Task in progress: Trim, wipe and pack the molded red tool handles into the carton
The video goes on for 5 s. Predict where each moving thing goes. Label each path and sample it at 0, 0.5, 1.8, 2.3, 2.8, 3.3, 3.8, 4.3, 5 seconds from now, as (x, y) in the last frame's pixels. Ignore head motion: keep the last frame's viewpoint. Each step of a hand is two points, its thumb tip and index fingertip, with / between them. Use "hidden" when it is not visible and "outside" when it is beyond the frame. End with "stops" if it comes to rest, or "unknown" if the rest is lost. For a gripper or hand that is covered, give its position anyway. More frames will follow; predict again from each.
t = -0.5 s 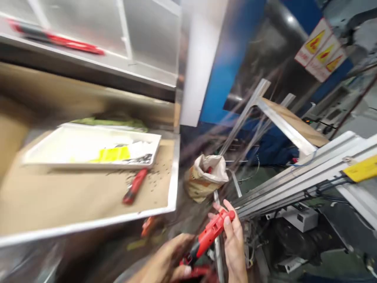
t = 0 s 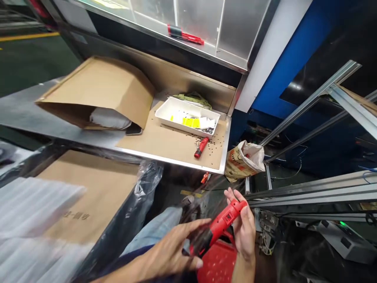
red handle with black grip: (218, 226) (189, 194) (166, 123) (163, 127) (166, 120) (166, 121) (168, 122) (167, 120) (166, 118)
left hand: (200, 269)/(211, 221) (179, 216)/(204, 208) (175, 131)/(187, 135) (177, 135)/(185, 133) (171, 124)/(184, 130) (175, 126)/(183, 132) (167, 124)/(177, 129) (165, 119)/(177, 127) (170, 125)/(180, 131)
right hand: (245, 205)/(236, 192) (209, 172)/(198, 170) (181, 135)/(181, 144) (184, 137)/(184, 142) (185, 129)/(183, 137) (175, 131)/(177, 135) (178, 129)/(180, 132) (164, 128)/(168, 121) (168, 133)/(173, 130)

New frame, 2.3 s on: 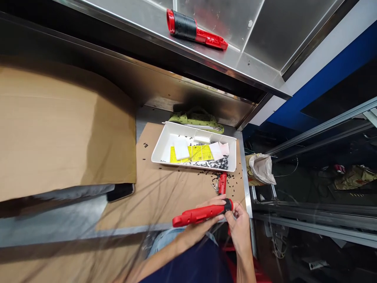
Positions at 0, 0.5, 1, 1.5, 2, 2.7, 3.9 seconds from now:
red handle with black grip: (203, 213) (200, 195) (202, 196) (202, 193) (203, 192) (206, 197) hidden
left hand: (223, 216)/(225, 200) (211, 200)/(216, 187) (216, 200)/(217, 192) (197, 192)/(209, 191) (197, 191)/(209, 189) (212, 206)/(217, 197) unknown
right hand: (226, 208)/(227, 215) (232, 203)/(227, 210) (215, 206)/(214, 204) (227, 212)/(227, 211) (209, 220)/(211, 203) (211, 217)/(212, 204) unknown

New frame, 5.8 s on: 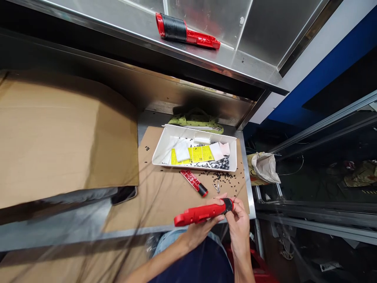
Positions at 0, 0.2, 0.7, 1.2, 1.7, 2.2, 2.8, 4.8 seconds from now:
red handle with black grip: (204, 212) (207, 193) (212, 194) (216, 197) (216, 196) (215, 197) (214, 196) (212, 182)
left hand: (224, 214)/(222, 203) (215, 199)/(219, 192) (216, 197)/(218, 192) (219, 199)/(223, 196) (224, 205)/(227, 192) (226, 209)/(227, 199) (221, 202)/(223, 193) (211, 180)/(221, 183)
right hand: (226, 208)/(222, 208) (232, 210)/(231, 214) (222, 211)/(221, 199) (220, 219)/(224, 210) (228, 209)/(225, 203) (229, 210)/(226, 207) (231, 210)/(229, 210) (225, 186)/(226, 181)

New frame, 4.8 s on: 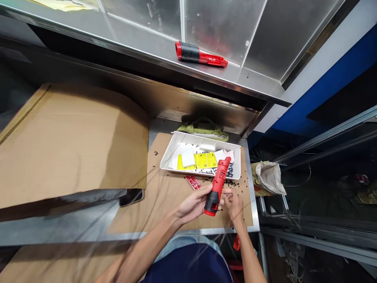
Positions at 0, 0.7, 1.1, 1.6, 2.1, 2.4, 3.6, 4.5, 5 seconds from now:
red handle with black grip: (217, 186) (227, 204) (227, 205) (229, 207) (229, 208) stops
metal nail clipper: (224, 198) (241, 237) (236, 242) (235, 242) (247, 249) (237, 242) (240, 242) stops
left hand: (216, 185)/(225, 189) (226, 199)/(232, 187) (227, 200)/(232, 188) (229, 203)/(234, 189) (231, 201)/(238, 189) (230, 201)/(238, 190) (229, 200)/(240, 192) (231, 204)/(241, 194) (233, 203)/(241, 192)
right hand: (229, 193)/(230, 189) (236, 240)/(246, 242) (234, 244)/(244, 248) (233, 243)/(241, 247) (237, 253)/(252, 259) (232, 247)/(243, 254) (238, 248)/(250, 253) (237, 248)/(249, 248) (236, 247)/(248, 245)

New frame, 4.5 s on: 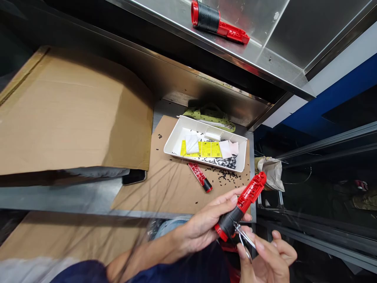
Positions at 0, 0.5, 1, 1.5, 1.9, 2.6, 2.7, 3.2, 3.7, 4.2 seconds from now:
red handle with black grip: (200, 177) (200, 177) (200, 177) (200, 177) (198, 177) (217, 190) (217, 195) (223, 208) (226, 213) (225, 216)
red handle with black grip: (240, 206) (240, 205) (240, 205) (223, 192) (177, 184) (193, 173) stops
metal nail clipper: (244, 238) (245, 237) (252, 241) (271, 237) (260, 225) (247, 212) (260, 216) (247, 235) (238, 246) (234, 246)
left hand: (239, 198)/(248, 189) (242, 198)/(249, 187) (242, 199)/(249, 187) (220, 185)/(226, 178) (177, 183)/(175, 178) (218, 180)/(230, 175) (224, 185)/(232, 182) (230, 194)/(240, 185) (231, 198)/(243, 185) (234, 202)/(246, 187)
right hand: (241, 243)/(255, 246) (240, 241)/(254, 243) (249, 245)/(259, 250) (273, 237)/(278, 233) (202, 191)/(208, 184) (246, 212)/(242, 200) (258, 217)/(258, 203) (243, 248)/(258, 243) (231, 251)/(249, 257) (231, 252)/(244, 259)

